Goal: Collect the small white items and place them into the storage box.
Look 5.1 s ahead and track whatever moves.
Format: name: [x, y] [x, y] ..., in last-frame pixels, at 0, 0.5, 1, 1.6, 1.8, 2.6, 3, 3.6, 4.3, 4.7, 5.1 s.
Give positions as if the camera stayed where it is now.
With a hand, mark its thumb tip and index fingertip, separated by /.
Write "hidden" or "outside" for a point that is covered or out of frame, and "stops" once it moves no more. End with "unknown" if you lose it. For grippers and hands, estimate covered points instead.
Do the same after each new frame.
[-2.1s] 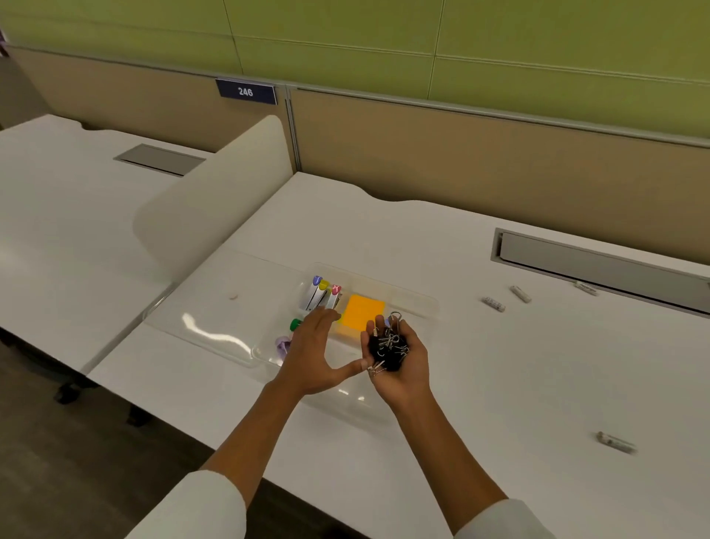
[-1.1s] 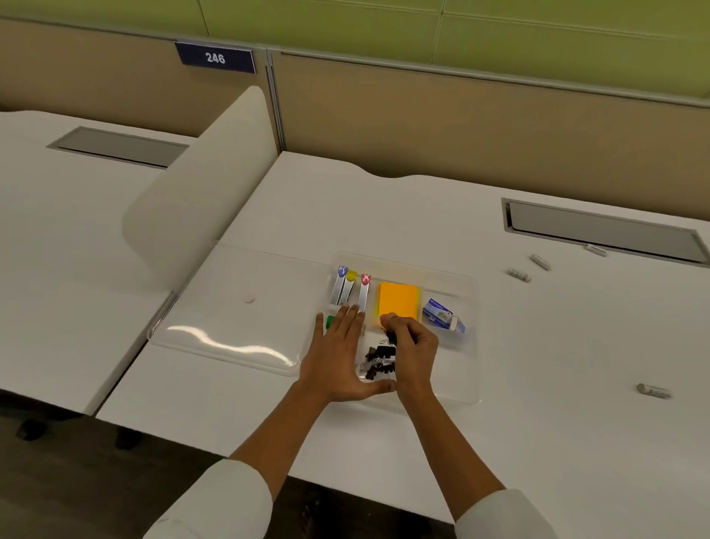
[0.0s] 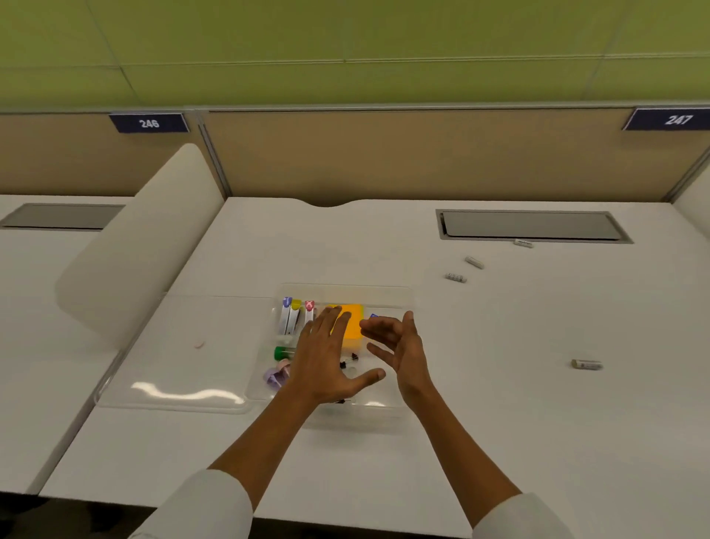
small white battery: [587, 365] [590, 363] [593, 362] [560, 337] [521, 328] [503, 312] [511, 307] [521, 294] [545, 294] [547, 295] [543, 302]
small white battery: [456, 278] [456, 278] [456, 278] [456, 278] [456, 278] [486, 278] [500, 306] [509, 293] [529, 290] [531, 291] hidden
small white battery: [475, 262] [475, 262] [475, 262] [475, 262] [475, 262] [475, 262] [475, 262] [486, 262] [536, 293] [539, 294] hidden
small white battery: [522, 242] [522, 242] [522, 242] [522, 242] [522, 242] [522, 242] [522, 242] [522, 242] [522, 242] [525, 250] [545, 285]
left hand: [381, 369]/[351, 312] [554, 361]/[533, 332] [579, 365]/[577, 351] [568, 340]/[553, 331] [494, 304]/[486, 289] [486, 278]/[483, 276] [504, 281]/[498, 272] [489, 264]/[486, 256] [525, 253]/[531, 234] [525, 252]/[525, 243] [554, 294]/[554, 281]
right hand: [405, 311]/[366, 325] [608, 345]/[554, 339] [665, 383]/[603, 373] [566, 330]/[537, 319] [542, 312]/[508, 303] [533, 295]/[494, 292] [522, 296]/[503, 285] [551, 282]/[514, 275] [552, 283]/[534, 271] [560, 281]/[532, 274] [555, 288]/[528, 277]

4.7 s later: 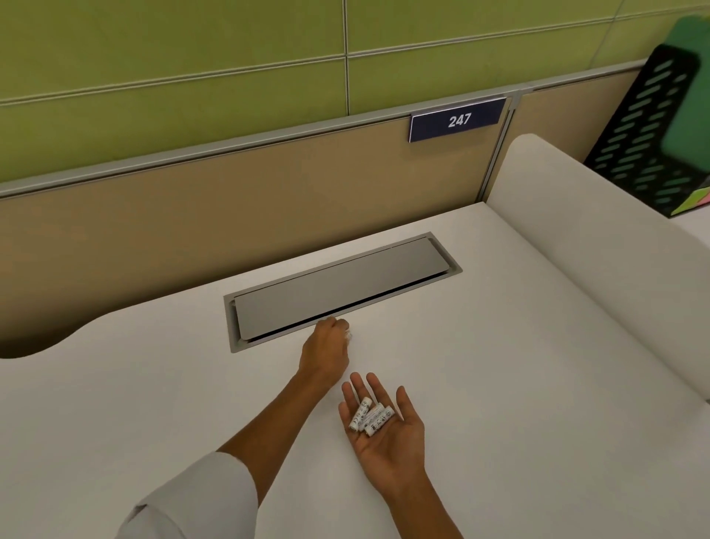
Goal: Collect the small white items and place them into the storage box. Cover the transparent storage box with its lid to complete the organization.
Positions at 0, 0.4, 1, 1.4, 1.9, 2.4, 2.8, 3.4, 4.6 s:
small white battery: [379, 420] [364, 472] hidden hidden hidden hidden hidden hidden hidden
small white battery: [347, 333] [354, 458] hidden hidden hidden hidden hidden hidden hidden
left hand: [347, 336]/[345, 321] [371, 466]/[367, 441] outside outside outside outside outside outside unknown
right hand: [391, 388]/[357, 380] [379, 429]/[338, 428] outside outside outside outside outside outside unknown

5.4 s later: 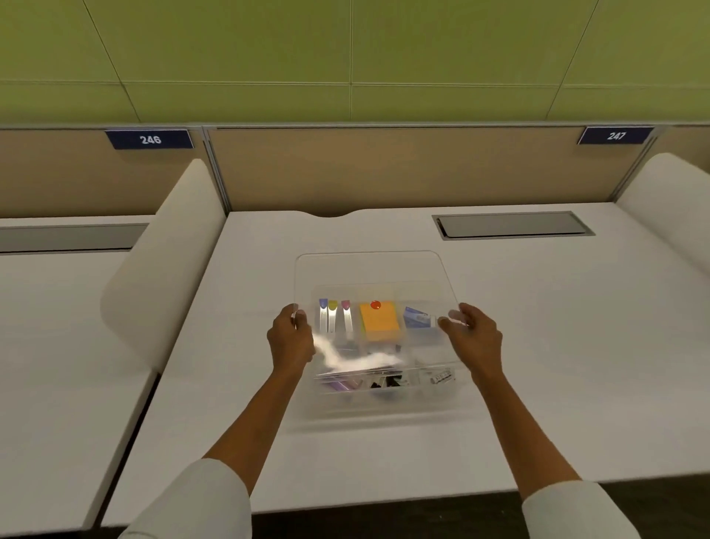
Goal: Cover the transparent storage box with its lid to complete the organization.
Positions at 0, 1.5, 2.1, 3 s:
transparent plastic lid: [377, 315] [379, 339] [380, 337] [380, 333]
left hand: [298, 315]/[295, 307] [350, 312]/[321, 297] [356, 318]/[325, 295] [371, 354]/[332, 320]
right hand: [442, 321]/[461, 309] [409, 307]/[427, 282] [417, 310]/[434, 286] [424, 355]/[441, 320]

